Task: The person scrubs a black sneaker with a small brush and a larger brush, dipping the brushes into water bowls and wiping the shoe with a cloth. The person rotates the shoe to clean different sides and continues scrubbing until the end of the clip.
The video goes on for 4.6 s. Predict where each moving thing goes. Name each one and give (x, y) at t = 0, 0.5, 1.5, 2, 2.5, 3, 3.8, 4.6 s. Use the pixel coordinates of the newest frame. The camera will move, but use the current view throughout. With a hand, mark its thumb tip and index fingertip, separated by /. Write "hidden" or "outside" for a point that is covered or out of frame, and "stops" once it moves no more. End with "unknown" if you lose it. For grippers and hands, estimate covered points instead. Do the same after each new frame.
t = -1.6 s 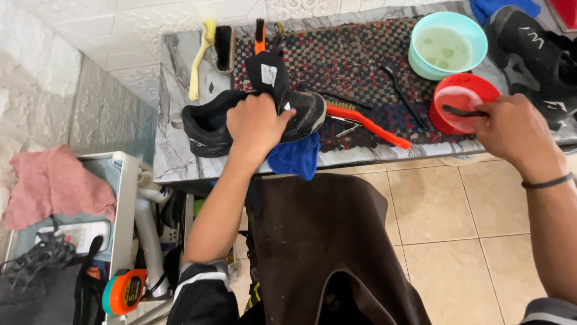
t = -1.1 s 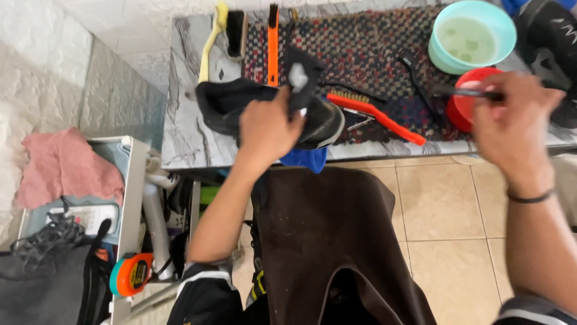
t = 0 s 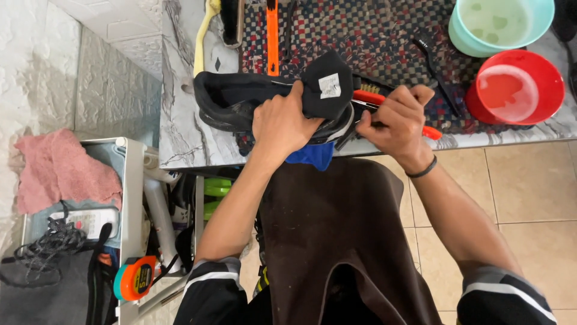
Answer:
black sneaker: (266, 101) (265, 101) (281, 118) (279, 116) (276, 112) stops
small black brush: (361, 125) (369, 118) (410, 80) (394, 88) (384, 99) (381, 105) (434, 47) (388, 100)
left hand: (324, 117)/(298, 86) (322, 115)/(297, 81) (330, 99)/(300, 99) (328, 97)/(299, 95) (324, 92)/(298, 93) (327, 92)/(298, 92) (322, 96)/(297, 95) (326, 94)/(298, 94)
right hand: (371, 101)/(384, 117) (382, 97)/(393, 115) (403, 57)/(430, 82) (397, 62)/(417, 87) (387, 68)/(410, 95) (392, 64)/(412, 90) (444, 19)/(464, 44) (392, 63)/(415, 90)

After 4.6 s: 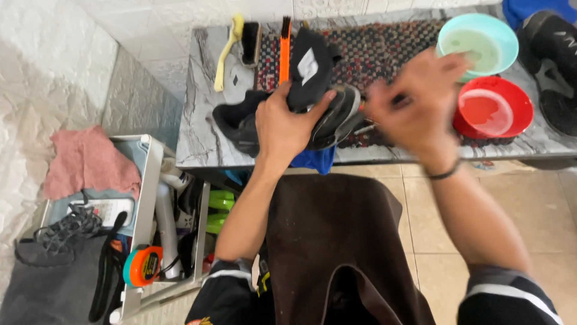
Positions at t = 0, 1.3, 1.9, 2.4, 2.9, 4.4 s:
black sneaker: (288, 112) (328, 141) (335, 144) (335, 141) (331, 138) (278, 125)
small black brush: (383, 107) (503, 78) (404, 92) (409, 83) (380, 114) (335, 122)
blue cloth: (316, 160) (316, 160) (316, 160) (316, 160) (316, 160) (321, 127)
left hand: (332, 96)/(308, 98) (328, 129)/(300, 141) (344, 128)/(314, 136) (345, 121)/(320, 132) (340, 113)/(309, 130) (271, 104)/(270, 113)
right hand: (386, 76)/(404, 98) (523, 86)/(513, 75) (399, 70)/(420, 85) (393, 74)/(407, 86) (382, 95)/(392, 113) (329, 143)/(338, 127)

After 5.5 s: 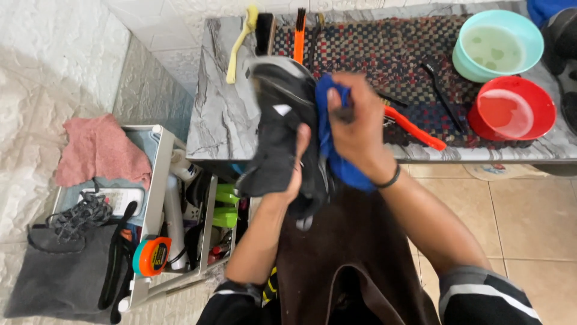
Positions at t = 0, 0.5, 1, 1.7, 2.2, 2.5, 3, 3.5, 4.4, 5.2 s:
black sneaker: (287, 137) (287, 139) (297, 129) (319, 106) (336, 100) (342, 98) (347, 101) (345, 101) (349, 99) (293, 88)
small black brush: (344, 114) (324, 125) (379, 17) (526, 62) (530, 107) (429, 110) (380, 103) (373, 125) (385, 132) (358, 106)
blue cloth: (335, 131) (319, 121) (329, 61) stops
left hand: (310, 117)/(296, 107) (296, 126)/(299, 108) (295, 101)/(304, 106) (324, 165)/(317, 148) (327, 151)/(318, 153) (334, 148)/(332, 147) (339, 147)/(333, 151) (340, 149)/(328, 148) (344, 150)/(328, 151) (302, 140)/(288, 156)
right hand: (330, 95)/(329, 82) (318, 105)/(326, 105) (392, 28)/(385, 34) (549, 80)/(539, 63) (550, 115)/(541, 106) (437, 102)/(448, 105) (383, 88)/(396, 100) (363, 116)/(375, 123) (369, 144)/(380, 150) (346, 132)/(361, 107)

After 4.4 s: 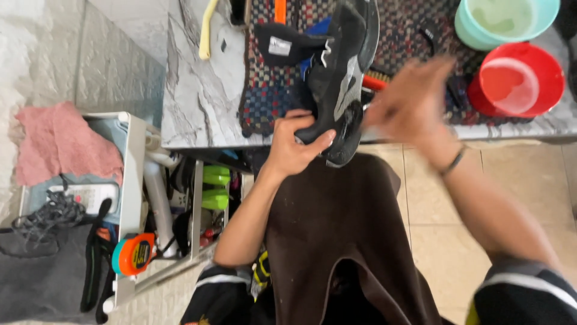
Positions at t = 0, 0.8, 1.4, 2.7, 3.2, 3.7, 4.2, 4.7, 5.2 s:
black sneaker: (338, 79) (273, 70) (270, 71) (281, 95) (289, 99) (291, 97) (286, 100) stops
small black brush: (379, 116) (349, 86) (312, 100) (478, 39) (540, 93) (408, 117) (367, 123) (369, 118) (377, 112)
blue cloth: (316, 36) (316, 36) (329, 75) (330, 65) stops
left hand: (334, 137)/(317, 139) (286, 130)/(272, 148) (294, 135)/(278, 152) (294, 116)/(285, 98) (343, 115)/(307, 119) (341, 104)/(314, 120) (342, 109)/(319, 122) (339, 106)/(319, 121) (334, 101)/(316, 122)
right hand: (361, 129)/(372, 136) (337, 116)/(352, 87) (315, 97)/(313, 81) (503, 47)/(487, 34) (570, 102)/(557, 89) (409, 94)/(427, 114) (379, 93)/(395, 111) (380, 92)/(398, 110) (380, 100)/(392, 116)

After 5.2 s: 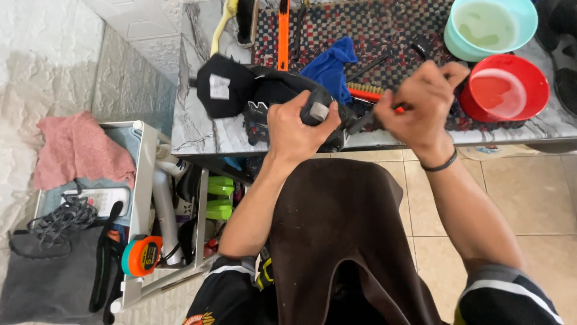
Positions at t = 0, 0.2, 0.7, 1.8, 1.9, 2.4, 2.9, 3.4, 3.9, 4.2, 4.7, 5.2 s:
black sneaker: (287, 99) (287, 101) (286, 101) (282, 101) (281, 102) (276, 105) (270, 102) (277, 109) (301, 142) (324, 156) (329, 157) (329, 156)
small black brush: (374, 116) (370, 124) (376, 118) (363, 131) (375, 114) (369, 117) (406, 102) (527, 89) (525, 88) (460, 109) (399, 114) (385, 121)
left hand: (333, 102)/(318, 122) (331, 99)/(315, 118) (330, 96)/(312, 120) (322, 92)/(308, 115) (323, 94)/(307, 116) (312, 99)/(299, 119) (289, 101)/(281, 117) (285, 111)/(283, 105) (300, 98)/(309, 109) (343, 123)/(341, 124) (352, 130)/(346, 132) (349, 125)/(344, 129)
right hand: (376, 104)/(389, 119) (375, 106)/(387, 123) (381, 101)/(392, 120) (380, 102)/(390, 122) (388, 94)/(398, 113) (378, 96)/(390, 115) (420, 85)/(426, 106) (549, 105)/(542, 91) (553, 97)/(543, 87) (468, 93)/(480, 102) (395, 97)/(415, 111) (386, 99)/(403, 115)

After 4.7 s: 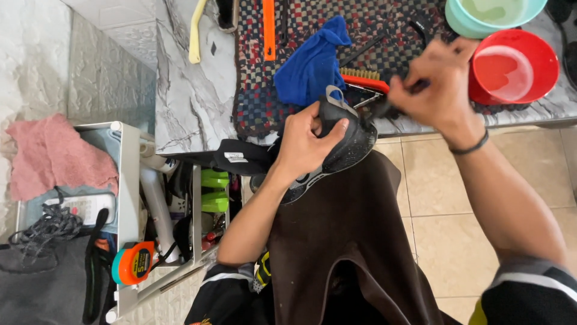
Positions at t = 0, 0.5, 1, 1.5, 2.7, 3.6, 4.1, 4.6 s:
black sneaker: (323, 152) (322, 151) (325, 154) (310, 135) (339, 133) (336, 137) (340, 134) (342, 137)
small black brush: (397, 99) (382, 108) (390, 117) (517, 49) (395, 58) (377, 95) (403, 75) (387, 131)
left hand: (346, 121)/(340, 123) (343, 116)/(337, 120) (346, 115)/(338, 124) (299, 80)/(299, 95) (341, 85)/(317, 107) stops
right hand: (392, 80)/(415, 95) (382, 84)/(401, 101) (397, 92)/(416, 108) (537, 53)/(546, 51) (389, 45)/(403, 62) (381, 71)/(392, 82) (405, 66)/(411, 85) (402, 105)/(414, 127)

